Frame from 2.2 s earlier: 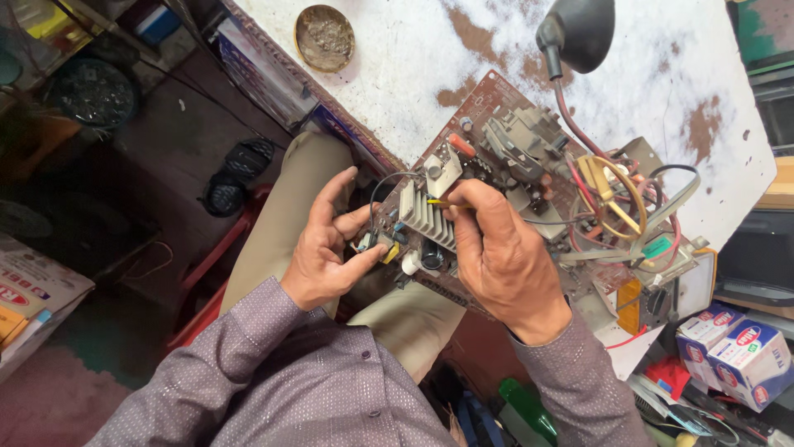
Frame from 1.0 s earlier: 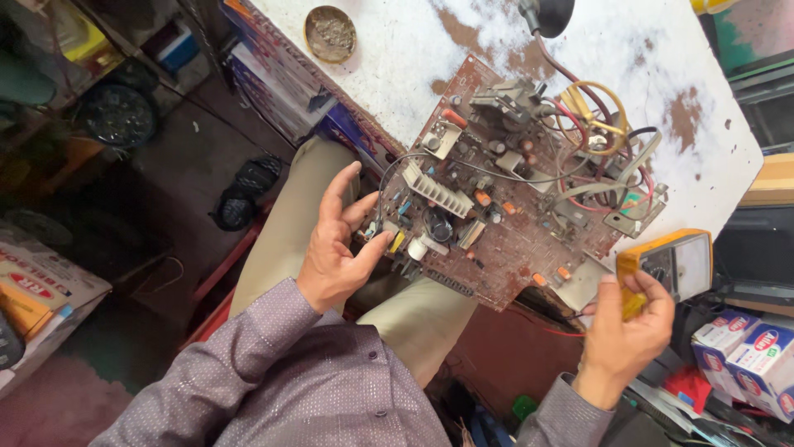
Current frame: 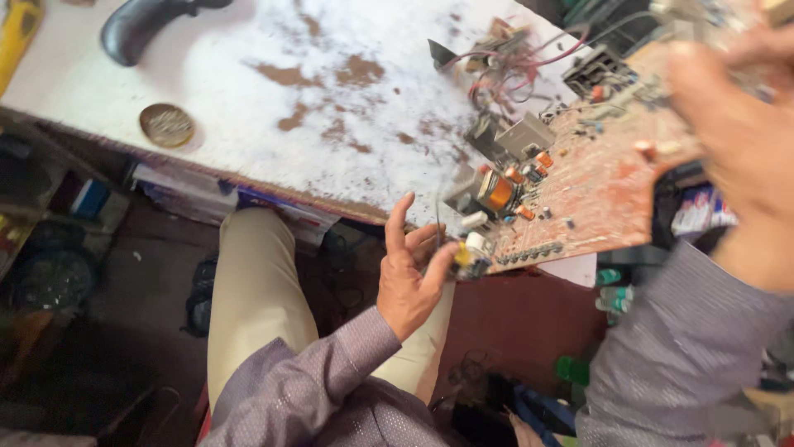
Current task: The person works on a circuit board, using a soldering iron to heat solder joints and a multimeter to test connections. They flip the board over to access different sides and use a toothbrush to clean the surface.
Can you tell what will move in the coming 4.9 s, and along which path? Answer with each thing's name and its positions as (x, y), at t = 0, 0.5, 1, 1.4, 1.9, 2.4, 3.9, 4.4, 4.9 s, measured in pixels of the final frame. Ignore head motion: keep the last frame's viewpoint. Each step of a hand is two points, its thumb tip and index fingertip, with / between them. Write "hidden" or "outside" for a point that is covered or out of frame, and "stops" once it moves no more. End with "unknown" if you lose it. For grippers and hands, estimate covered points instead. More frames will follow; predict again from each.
large green and brown circuit board: (577, 168) (414, 152) (405, 175) (387, 147) (366, 117) stops
small yellow screwdriver: (515, 244) (510, 266) (504, 289) (487, 259) (505, 229) (491, 237) (463, 224) (486, 203) (480, 198)
left hand: (451, 251)/(406, 198) (225, 199)/(196, 150) (303, 203)/(217, 153) (292, 187)/(192, 137) (315, 212)/(269, 171) (390, 192)/(436, 195) (394, 201)/(440, 202) (390, 235)/(403, 224) (304, 232)/(312, 240)
right hand: (667, 60)/(692, 44) (287, 126)/(298, 127) (481, 268)/(493, 257) (471, 245)/(473, 230) (492, 226)/(487, 224) (486, 245)/(490, 232) (462, 237)/(467, 225) (495, 211)/(486, 204) (492, 197)/(476, 203)

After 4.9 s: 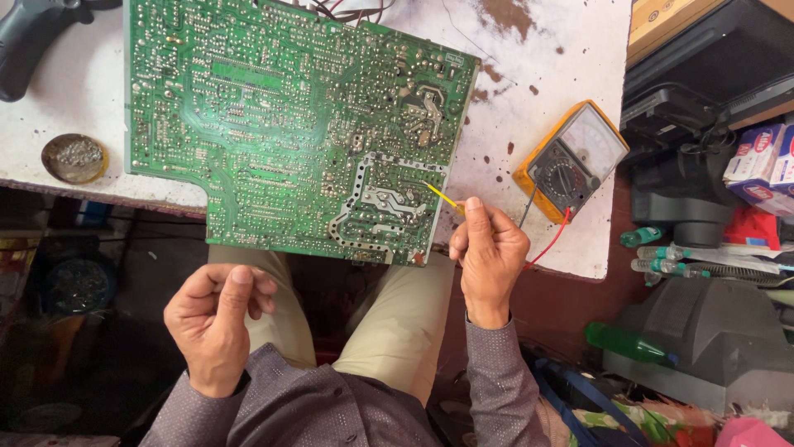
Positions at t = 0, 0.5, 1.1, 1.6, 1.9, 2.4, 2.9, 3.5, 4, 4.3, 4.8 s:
small yellow screwdriver: (458, 207) (461, 206) (455, 205) (446, 204) (444, 204) (434, 196) (512, 138) (492, 107) stops
yellow-handled soldering iron: hidden hidden hidden hidden hidden hidden hidden hidden hidden (217, 259) (689, 384)
left hand: (241, 272)/(254, 278) (254, 272)/(265, 277) (252, 271)/(265, 279) (251, 272)/(264, 277) (253, 272)/(265, 280) (256, 274)/(268, 281) (236, 271)/(242, 272) (27, 184)/outside (65, 255)/(36, 229) (226, 370)/(210, 334) (420, 379)/(422, 347)
right hand: (474, 204)/(457, 209) (477, 203)/(462, 207) (472, 202)/(457, 208) (458, 202)/(446, 199) (458, 202)/(446, 200) (447, 198)/(439, 190) (510, 151)/(512, 134) (531, 167)/(564, 154) (549, 190)/(570, 176) (294, 351)/(302, 325) (724, 429)/(681, 403)

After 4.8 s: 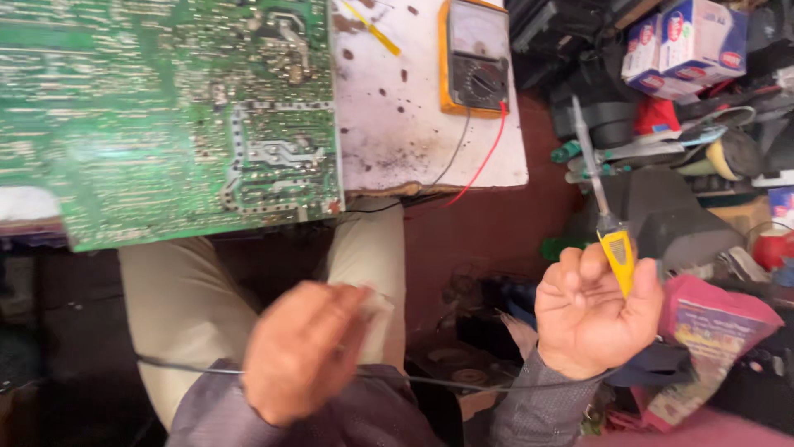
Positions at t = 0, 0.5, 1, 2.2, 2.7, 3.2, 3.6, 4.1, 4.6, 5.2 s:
large green and brown circuit board: (161, 99) (161, 99) (182, 108) (142, 88) (143, 87) (141, 88) (167, 88) (177, 109) (178, 110) (147, 90)
yellow-handled soldering iron: (613, 238) (503, 226) (484, 208) (444, 210) (437, 197) (437, 199) (516, 190) (482, 198) (481, 200) (463, 208)
left hand: (371, 317)/(361, 282) (243, 254)/(245, 246) (211, 233)/(223, 230) (224, 223)/(234, 214) (224, 223)/(231, 209) (225, 222)/(227, 203) (215, 229)/(208, 206) (208, 234)/(197, 215) (209, 236)/(199, 220) (222, 229)/(207, 205)
right hand: (648, 267)/(610, 257) (511, 225)/(516, 221) (490, 204)/(491, 210) (464, 198)/(449, 201) (454, 184)/(442, 190) (455, 187)/(443, 192) (530, 186)/(524, 178) (492, 195)/(489, 192) (492, 195)/(487, 193) (484, 197)/(472, 196)

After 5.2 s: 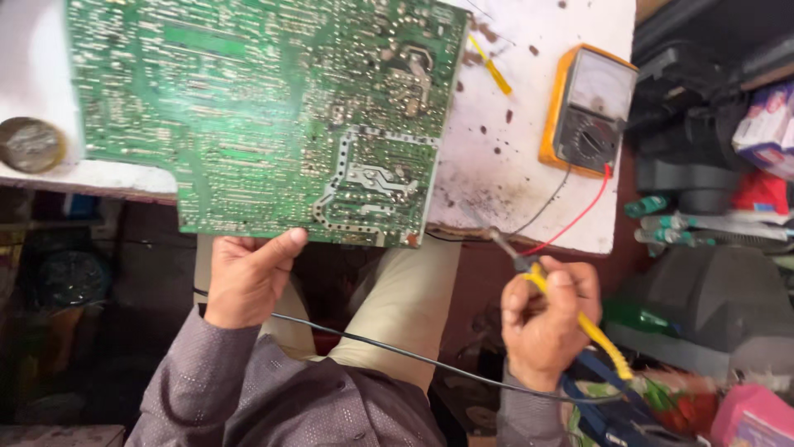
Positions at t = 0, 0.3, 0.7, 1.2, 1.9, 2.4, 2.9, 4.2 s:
large green and brown circuit board: (264, 97) (265, 97) (264, 96) (266, 97) (264, 97) (263, 97) (286, 116) (287, 118)
yellow-handled soldering iron: (536, 276) (507, 257) (503, 256) (501, 255) (494, 260) (516, 264) (575, 276) (568, 271)
right hand: (563, 271)/(549, 265) (530, 249)/(514, 244) (529, 247)/(512, 245) (526, 247)/(509, 245) (518, 254)/(501, 249) (547, 259)/(530, 251) (595, 276)/(590, 275) (586, 270)/(579, 271)

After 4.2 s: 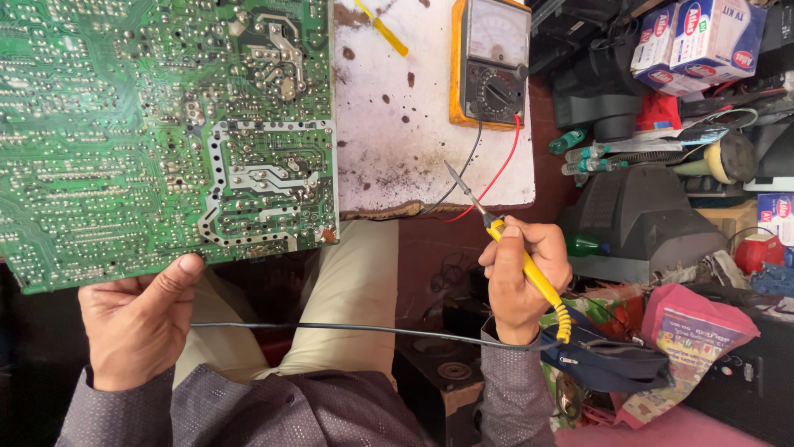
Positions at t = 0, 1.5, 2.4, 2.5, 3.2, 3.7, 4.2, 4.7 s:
large green and brown circuit board: (149, 122) (129, 99) (129, 99) (127, 99) (120, 101) stops
yellow-handled soldering iron: (498, 231) (458, 223) (422, 201) (421, 202) (432, 205) stops
left hand: (185, 262)/(172, 233) (213, 249)/(201, 224) (213, 250)/(199, 221) (212, 249)/(198, 221) stops
right hand: (514, 228)/(508, 229) (485, 212)/(470, 211) (442, 186)/(427, 190) (441, 188)/(426, 190) (456, 192)/(440, 196) stops

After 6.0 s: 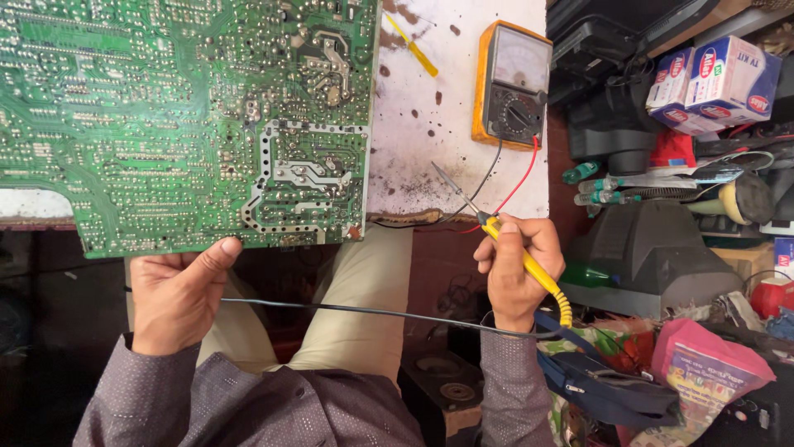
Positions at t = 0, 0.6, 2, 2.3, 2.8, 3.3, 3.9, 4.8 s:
yellow-handled soldering iron: (493, 228) (486, 227) (418, 204) (416, 206) (424, 207) (419, 207) (421, 208) (426, 219)
left hand: (227, 244)/(217, 219) (227, 246)/(215, 217) (245, 237)/(236, 214) (246, 237)/(237, 218) (245, 238)/(236, 216) (245, 238)/(233, 213) stops
right hand: (511, 224)/(503, 226) (503, 221)/(495, 225) (442, 192)/(427, 193) (438, 195)/(424, 196) (446, 195)/(431, 195) (441, 194)/(427, 196) (445, 196)/(429, 195) (447, 206)/(432, 209)

